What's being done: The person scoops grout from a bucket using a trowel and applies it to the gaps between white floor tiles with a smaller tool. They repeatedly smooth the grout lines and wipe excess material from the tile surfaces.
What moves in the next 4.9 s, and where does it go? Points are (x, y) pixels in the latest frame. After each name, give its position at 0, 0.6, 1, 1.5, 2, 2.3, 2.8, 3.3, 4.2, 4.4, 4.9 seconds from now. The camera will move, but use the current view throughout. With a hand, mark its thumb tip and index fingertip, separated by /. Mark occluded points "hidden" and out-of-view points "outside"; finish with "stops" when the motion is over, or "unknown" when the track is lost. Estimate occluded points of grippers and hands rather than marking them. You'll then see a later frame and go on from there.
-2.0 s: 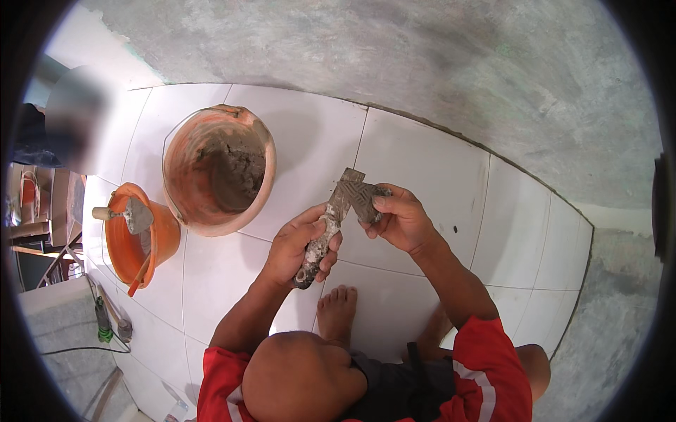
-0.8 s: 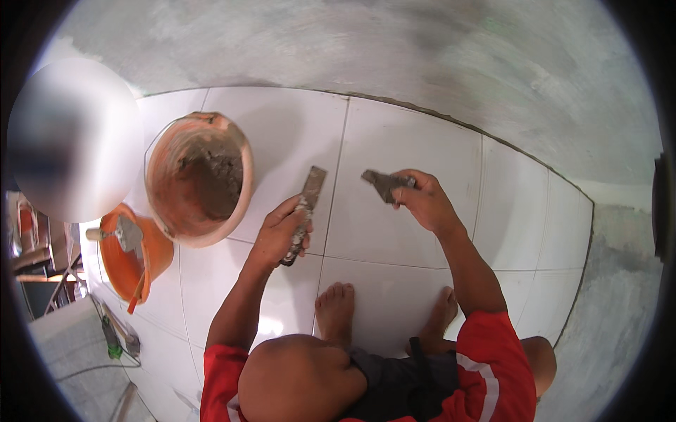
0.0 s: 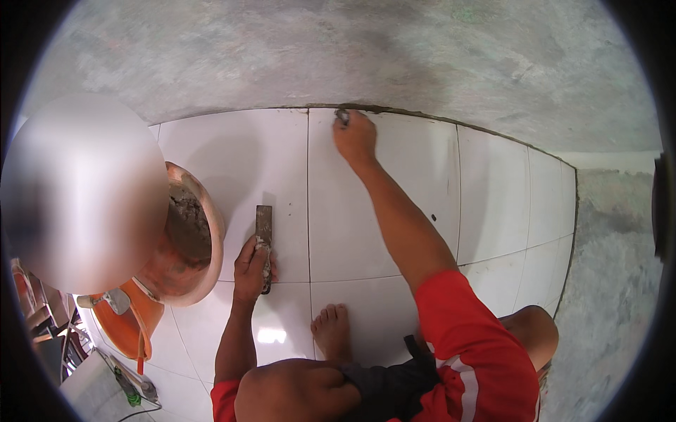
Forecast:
narrow metal putty knife: (264, 247) (264, 247) (267, 246) (267, 246) (273, 255) (179, 283) (181, 232) (184, 229) (177, 231) (180, 238) (257, 242)
small ridged grout spreader: (342, 116) (317, 111) (379, 111) (445, 124) (281, 136) (358, 173) (337, 191) (246, 215) (234, 201) (260, 213) (281, 247)
left hand: (262, 250)/(266, 235) (262, 250)/(265, 236) (264, 249)/(267, 235) (264, 250)/(266, 235) (277, 266)/(279, 248) (183, 294)/(178, 269) (182, 226)/(191, 232) (187, 216)/(194, 221) (176, 230)/(183, 213) (183, 251)/(173, 219) (272, 265)/(257, 240)
right hand: (342, 119)/(350, 121) (317, 113)/(325, 117) (372, 112)/(381, 115) (424, 119)/(429, 126) (284, 135)/(288, 132) (357, 173)/(357, 167) (343, 197)/(339, 184) (253, 227)/(247, 200) (242, 204)/(236, 188) (272, 219)/(261, 202) (311, 253)/(288, 241)

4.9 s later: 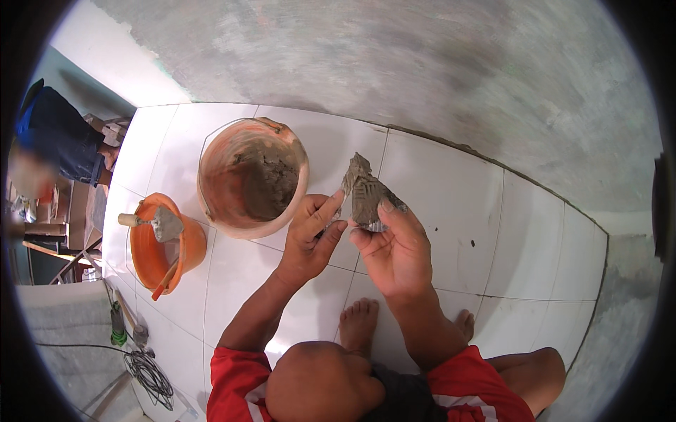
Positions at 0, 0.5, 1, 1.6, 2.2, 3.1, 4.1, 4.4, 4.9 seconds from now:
narrow metal putty knife: (341, 198) (338, 219) (328, 228) (327, 229) (325, 229) (326, 229) (330, 227) (333, 227) (358, 231)
small ridged grout spreader: (368, 194) (430, 186) (420, 143) (401, 135) (402, 137) (489, 162) (401, 136) (408, 167) (382, 198)
left hand: (343, 225)/(344, 193) (335, 238)/(339, 214) (329, 237)/(332, 220) (327, 238)/(330, 222) (326, 237)/(329, 222) (327, 238)/(330, 222) (330, 236)/(332, 222) (336, 235)/(338, 222) (359, 225)/(369, 219)
right hand: (388, 203)/(373, 193) (437, 193)/(429, 186) (421, 147)/(424, 149) (401, 138)/(406, 138) (402, 139)/(408, 141) (478, 158)/(482, 163) (403, 144)/(404, 134) (412, 171)/(409, 165) (396, 216)/(386, 199)

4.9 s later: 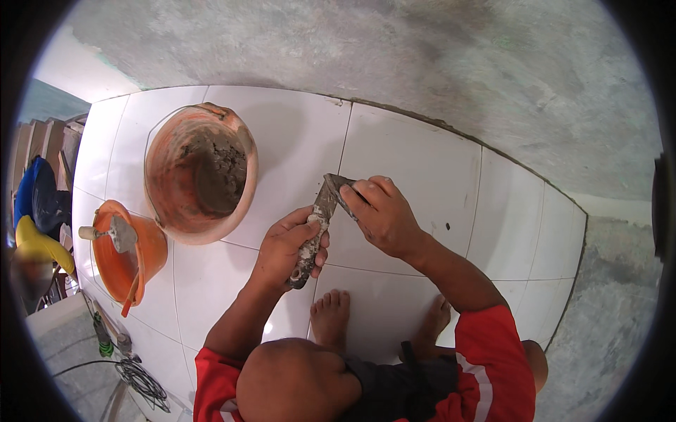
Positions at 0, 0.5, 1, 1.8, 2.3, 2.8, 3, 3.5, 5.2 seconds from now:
narrow metal putty knife: (316, 228) (316, 229) (320, 232) (281, 223) stops
small ridged grout spreader: (342, 189) (371, 212) (372, 197) (419, 177) (371, 115) (360, 113) (355, 130) (359, 125) (333, 225)
left hand: (316, 223)/(328, 213) (312, 223)/(326, 217) (320, 236)/(331, 222) (285, 228)/(288, 214) (280, 229)/(283, 213) stops
right hand: (359, 208)/(346, 190) (381, 222)/(373, 207) (387, 211)/(379, 195) (427, 185)/(422, 173) (371, 125)/(370, 115) (367, 123)/(360, 116) (369, 134)/(360, 125) (370, 136)/(359, 126) (349, 215)/(339, 210)

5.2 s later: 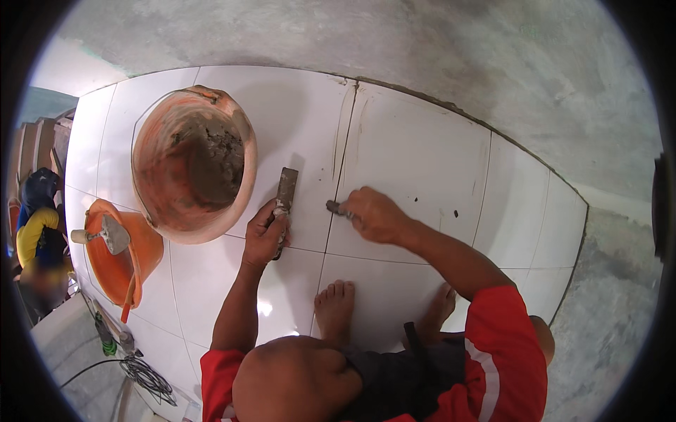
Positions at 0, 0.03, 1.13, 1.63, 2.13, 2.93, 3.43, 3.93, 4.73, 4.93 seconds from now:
small ridged grout spreader: (339, 209) (343, 197) (354, 123) (338, 156) (338, 146) (355, 104) (346, 160) (352, 112) (390, 172) (493, 170)
right hand: (356, 198)/(346, 193) (359, 203)/(346, 195) (356, 148)/(355, 148) (351, 170)/(347, 170) (344, 157)/(344, 154) (366, 116)/(360, 111) (366, 175)/(356, 172) (364, 119)/(356, 111) (391, 180)/(394, 169) (489, 171)/(491, 172)

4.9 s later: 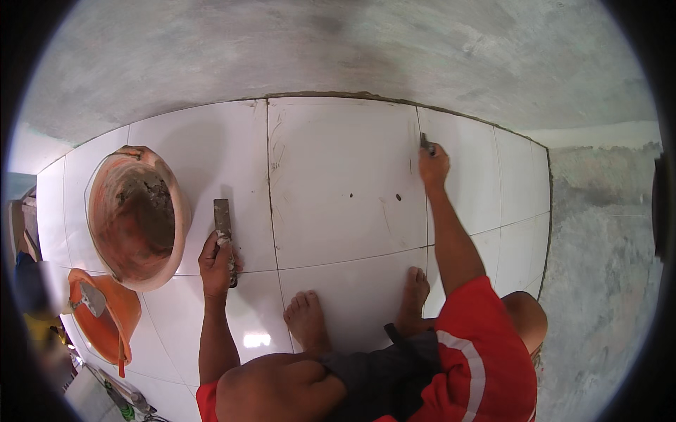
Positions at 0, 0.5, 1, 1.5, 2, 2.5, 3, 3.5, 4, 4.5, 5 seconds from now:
narrow metal putty knife: (224, 239) (223, 240) (225, 239) (226, 239) (225, 239) (223, 239) (226, 236) (225, 237) (237, 248) (255, 265) (260, 272)
small ridged grout spreader: (427, 146) (321, 118) (270, 205) (273, 105) (282, 254) (394, 203) (268, 218) (273, 262) (285, 228) (260, 222) (262, 234)
left hand: (226, 243)/(225, 229) (224, 245)/(223, 229) (227, 244)/(226, 229) (228, 244)/(228, 230) (227, 244)/(226, 227) (225, 244)/(224, 229) (228, 239)/(229, 225) (228, 240)/(228, 226) (235, 246)/(238, 236) (253, 258)/(262, 251) (255, 260)/(266, 257)
right hand: (422, 148)/(425, 148) (319, 127)/(324, 122) (286, 214)/(280, 209) (278, 111)/(276, 104) (301, 261)/(294, 259) (391, 210)/(396, 201) (280, 238)/(277, 233) (288, 264)/(281, 259) (290, 242)/(287, 230) (273, 234)/(260, 214) (283, 244)/(265, 229)

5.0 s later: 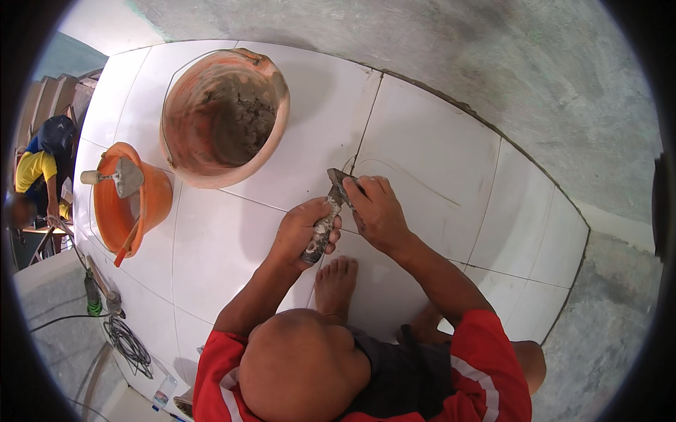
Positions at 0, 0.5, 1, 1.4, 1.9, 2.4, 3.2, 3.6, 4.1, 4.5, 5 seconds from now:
narrow metal putty knife: (325, 218) (325, 216) (332, 215) (326, 211) (279, 215) (270, 219) stops
small ridged grout spreader: (342, 185) (360, 202) (378, 195) (365, 208) (353, 176) (348, 170) (360, 164) (375, 137) (381, 106) (339, 219) (330, 230)
left hand: (326, 205)/(337, 207) (322, 202)/(332, 204) (333, 212)/(343, 206) (329, 210)/(336, 205) (280, 214)/(285, 204) (269, 220)/(275, 210) stops
right hand: (356, 202)/(348, 181) (375, 219)/(365, 200) (389, 205)/(375, 189) (377, 214)/(364, 200) (360, 201)/(352, 187) (357, 185)/(353, 180) (367, 178)/(361, 167) (381, 153)/(376, 139) (386, 114)/(382, 108) (349, 231)/(348, 228) (336, 247)/(336, 244)

